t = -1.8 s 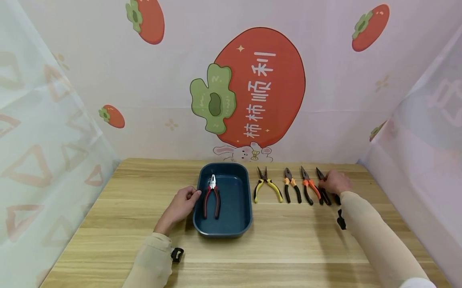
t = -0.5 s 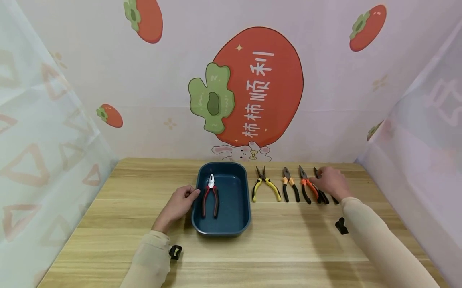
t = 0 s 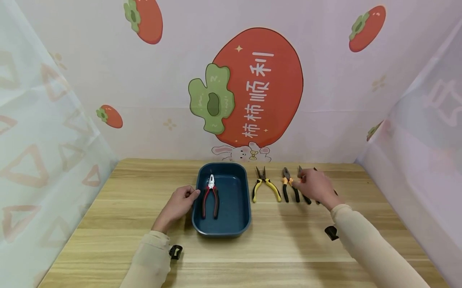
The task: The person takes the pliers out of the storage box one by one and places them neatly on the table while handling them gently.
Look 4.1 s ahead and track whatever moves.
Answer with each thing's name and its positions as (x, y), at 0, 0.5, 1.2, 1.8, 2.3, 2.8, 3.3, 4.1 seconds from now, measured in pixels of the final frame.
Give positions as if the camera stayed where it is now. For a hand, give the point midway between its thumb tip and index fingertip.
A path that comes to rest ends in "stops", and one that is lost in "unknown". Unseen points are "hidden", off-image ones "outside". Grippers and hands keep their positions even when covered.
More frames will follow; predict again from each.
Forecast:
left hand: (194, 195) (195, 195) (197, 193) (198, 192) (199, 190) (198, 191) (200, 190) (202, 189)
right hand: (293, 181) (274, 185) (251, 185) (232, 182) (222, 185) (217, 189) (215, 190) (208, 191)

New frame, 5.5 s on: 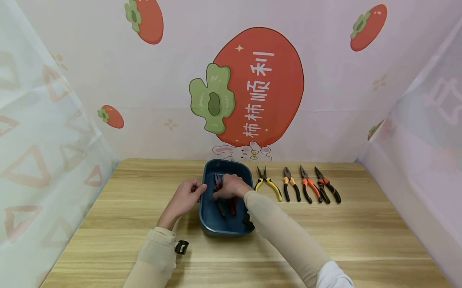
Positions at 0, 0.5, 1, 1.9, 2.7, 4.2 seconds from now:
red and black combination pliers: (223, 193) (225, 190) (236, 186) (273, 184) (304, 188) (345, 187)
left hand: (200, 190) (197, 192) (194, 193) stops
right hand: (214, 197) (219, 193) (227, 185) (266, 183) (296, 186) (338, 183)

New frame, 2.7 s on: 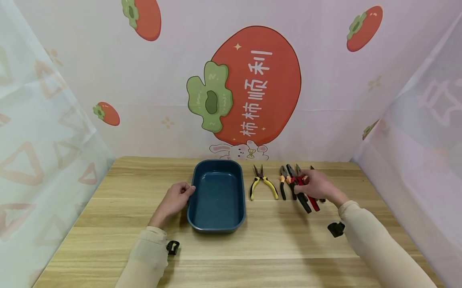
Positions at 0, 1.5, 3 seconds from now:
red and black combination pliers: (300, 186) (340, 186) (339, 184)
right hand: (292, 184) (333, 182) (334, 185)

